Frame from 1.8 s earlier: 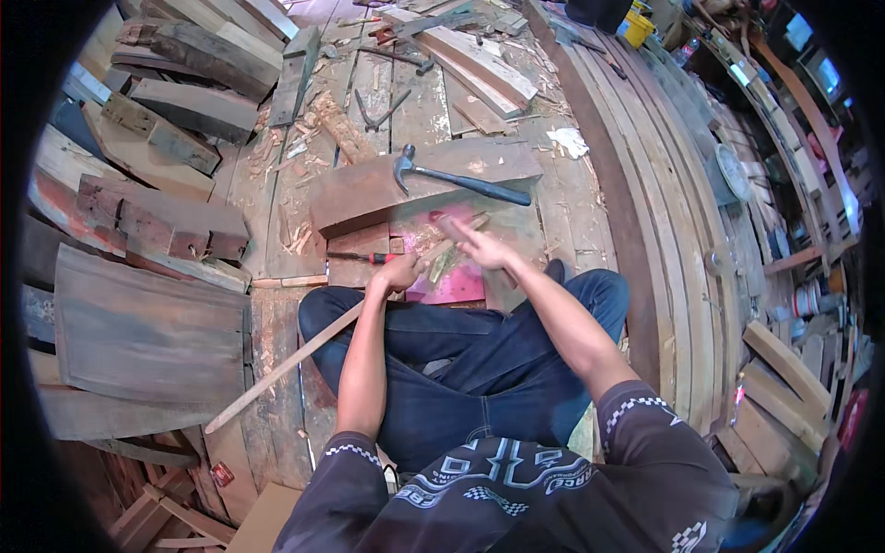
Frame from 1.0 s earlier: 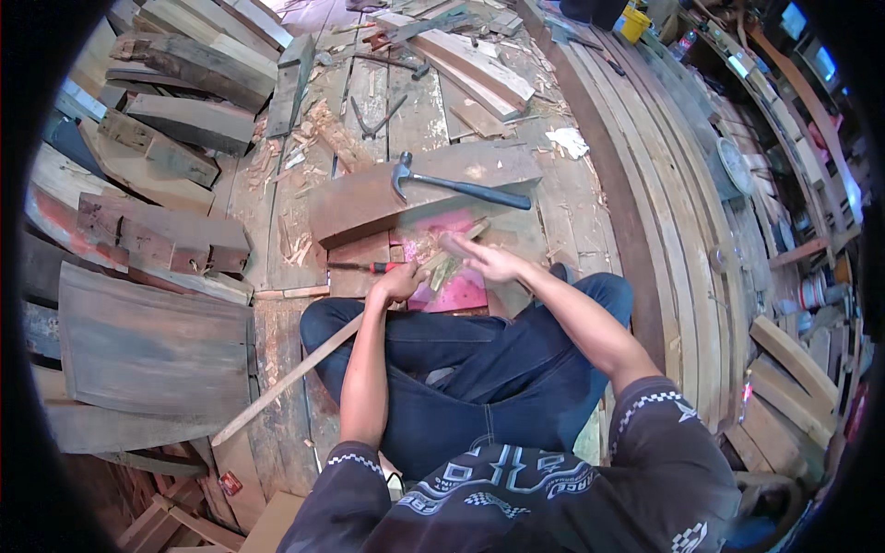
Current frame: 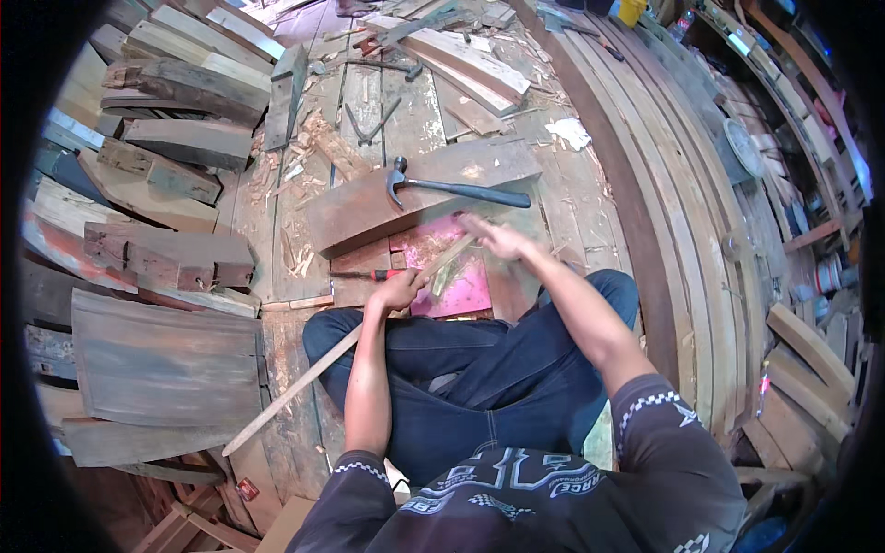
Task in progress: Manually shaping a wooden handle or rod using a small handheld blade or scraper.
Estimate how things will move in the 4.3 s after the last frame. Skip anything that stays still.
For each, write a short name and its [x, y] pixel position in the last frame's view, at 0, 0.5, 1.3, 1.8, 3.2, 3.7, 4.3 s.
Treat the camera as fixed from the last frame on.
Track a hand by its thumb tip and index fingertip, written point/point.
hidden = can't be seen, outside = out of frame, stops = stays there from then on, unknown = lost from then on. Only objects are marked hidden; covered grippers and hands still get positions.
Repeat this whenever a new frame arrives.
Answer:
long thin wooden stick: [359, 332] [348, 342] [346, 345] [357, 333] [364, 331] [355, 330] [351, 334]
short brown handheld shaping tool: [491, 236] [453, 269] [446, 272] [487, 241] [486, 245] [463, 247] [458, 241]
left hand: [425, 276]/[416, 281] [408, 287]/[401, 291] [408, 289]/[399, 294] [421, 279]/[411, 285] [419, 284]/[414, 285] [422, 272]/[411, 286] [432, 269]/[423, 276]
right hand: [480, 241]/[467, 214] [446, 271]/[426, 244] [443, 277]/[422, 250] [477, 245]/[464, 214] [479, 248]/[468, 217] [454, 256]/[452, 228] [447, 249]/[445, 226]

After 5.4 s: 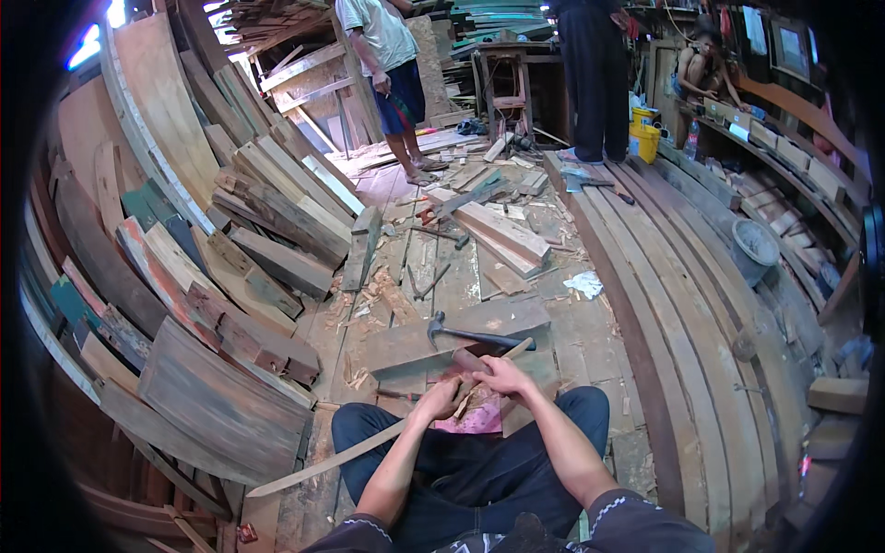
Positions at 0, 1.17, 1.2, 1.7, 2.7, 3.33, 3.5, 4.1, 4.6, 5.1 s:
long thin wooden stick: [401, 427] [416, 411] [417, 412] [404, 398] [394, 413] [377, 414] [377, 414] [381, 415] stops
short brown handheld shaping tool: [485, 372] [459, 378] [458, 378] [436, 374] [428, 387] [406, 385] [405, 386] [411, 389] stops
left hand: [468, 389]/[462, 386] [452, 360]/[454, 374] [451, 358]/[454, 373] [428, 358]/[429, 370] [426, 377]/[425, 374] [402, 374]/[398, 389] [401, 377]/[402, 383] [407, 382]/[410, 381] stops
right hand: [474, 376]/[478, 362] [610, 375]/[620, 380] [616, 378]/[626, 384] [602, 392]/[618, 400] [604, 402]/[620, 410] [638, 401]/[659, 414] [646, 402]/[667, 414] [678, 425]/[698, 438] [652, 423]/[670, 431] [643, 431]/[653, 436]

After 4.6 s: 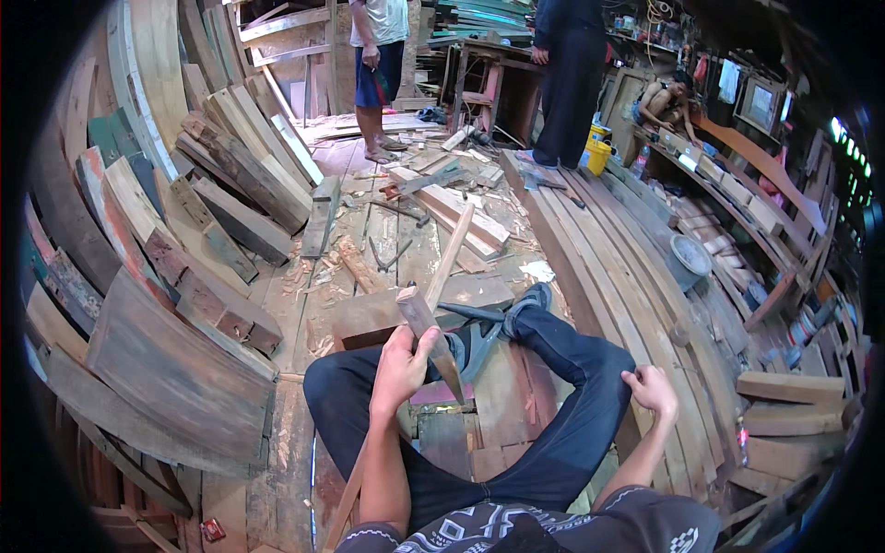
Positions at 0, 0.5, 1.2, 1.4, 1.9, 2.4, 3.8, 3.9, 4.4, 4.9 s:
long thin wooden stick: [398, 371] [403, 368] [408, 371] [407, 368] [410, 371] [427, 370] [411, 401] [408, 404] [397, 396] [396, 393]
short brown handheld shaping tool: [430, 339] [436, 338] [441, 344] [441, 342] [446, 343] [464, 344] [452, 374] [457, 373] [494, 338] [480, 353]
left hand: [433, 330]/[425, 332] [439, 331]/[433, 330] [445, 335]/[439, 332] [443, 335]/[436, 335] [448, 338]/[442, 336] [471, 338]/[462, 329] [453, 359]/[451, 363] [449, 364]/[448, 363] [430, 375]/[426, 363] [428, 377]/[425, 367]
right hand: [623, 374]/[636, 383] [617, 381]/[624, 386] [631, 372]/[636, 373] [598, 371]/[604, 370] [570, 371]/[578, 369] [578, 376]/[585, 375] [448, 388]/[452, 378] [453, 386]/[457, 374] [488, 342]/[492, 324] [478, 352]/[475, 342]

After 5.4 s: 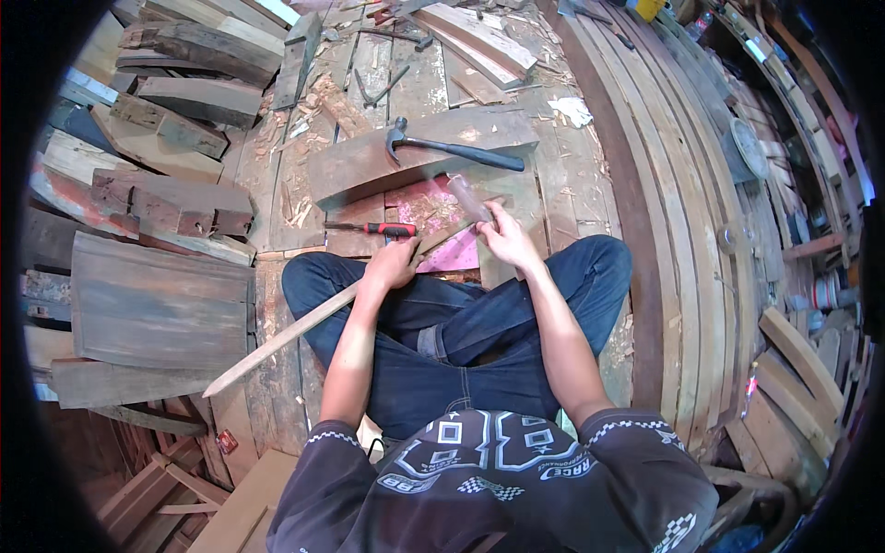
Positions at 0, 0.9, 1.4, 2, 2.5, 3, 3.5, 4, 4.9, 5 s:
long thin wooden stick: [362, 285] [368, 281] [370, 284] [366, 286] [366, 285] [366, 281] [366, 284] [366, 281] [384, 271] [388, 269]
short brown handheld shaping tool: [484, 221] [501, 205] [479, 228] [455, 237] [479, 203] [472, 203] [477, 204] [447, 226] [465, 216] [469, 224]
left hand: [422, 255]/[419, 238] [406, 265]/[396, 251] [426, 257]/[420, 256] [413, 246]/[406, 245] [415, 253]/[407, 242] [414, 241]/[403, 239] [422, 244]/[411, 239] [416, 237]/[407, 251] [419, 250]/[415, 253] [428, 253]/[422, 254]
right hand: [480, 222]/[484, 201] [497, 204]/[499, 188] [478, 228]/[480, 200] [460, 248]/[447, 214] [480, 213]/[472, 186] [465, 196]/[454, 190] [470, 195]/[462, 188] [445, 235]/[425, 204] [466, 234]/[453, 193] [474, 242]/[466, 198]

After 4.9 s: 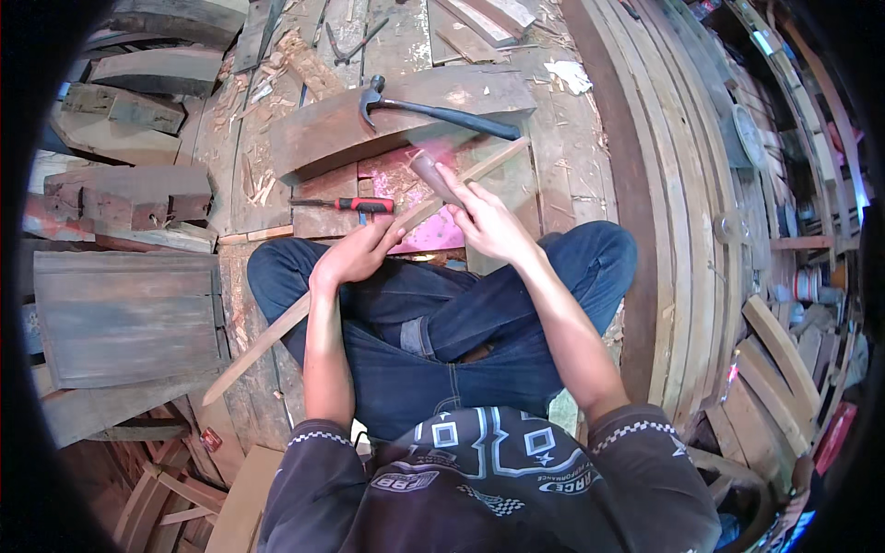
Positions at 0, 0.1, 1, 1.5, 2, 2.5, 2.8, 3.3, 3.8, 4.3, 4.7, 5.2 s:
long thin wooden stick: [359, 257] [364, 256] [344, 245] [340, 248] [344, 241] [344, 237] [337, 241] [335, 232] [330, 241] [335, 248] stops
short brown handheld shaping tool: [454, 195] [459, 206] [430, 193] [429, 201] [429, 197] [425, 200] [423, 199] [428, 197] [425, 203] [433, 188] [466, 147] [431, 184]
left hand: [400, 234]/[394, 234] [410, 237]/[402, 236] [378, 216]/[373, 224] [376, 221]/[365, 239] [389, 207]/[383, 211] [389, 201]/[388, 195] [378, 205]/[369, 206] [370, 192]/[361, 199] [363, 205]/[356, 218] [383, 207]/[373, 205] stops
right hand: [454, 216]/[441, 168] [465, 226]/[458, 176] [436, 208]/[425, 165] [432, 214]/[416, 175] [431, 213]/[418, 170] [430, 214]/[416, 174] [429, 215]/[414, 173] [436, 212]/[421, 172] [432, 214]/[415, 175] [433, 205]/[414, 166] [462, 158]/[453, 116] [443, 195]/[417, 162]

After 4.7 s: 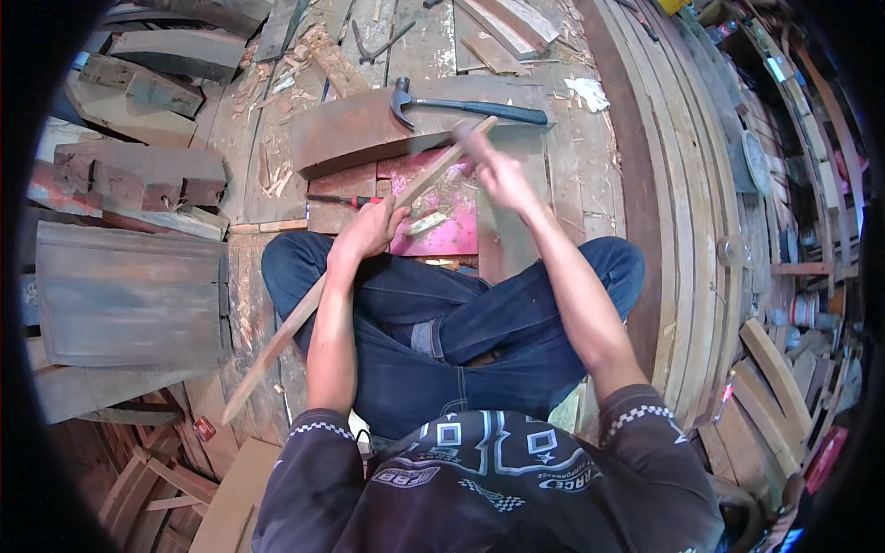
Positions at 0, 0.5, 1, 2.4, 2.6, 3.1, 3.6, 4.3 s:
short brown handheld shaping tool: [485, 158] [449, 192] [495, 146] [505, 137] [473, 157] [477, 157] [479, 157] [492, 144]
right hand: [481, 169]/[475, 127] [460, 203]/[437, 169] [493, 157]/[490, 117] [485, 162]/[477, 125] [477, 171]/[461, 136] [477, 170]/[463, 132] [477, 165]/[465, 130] [487, 154]/[483, 119]

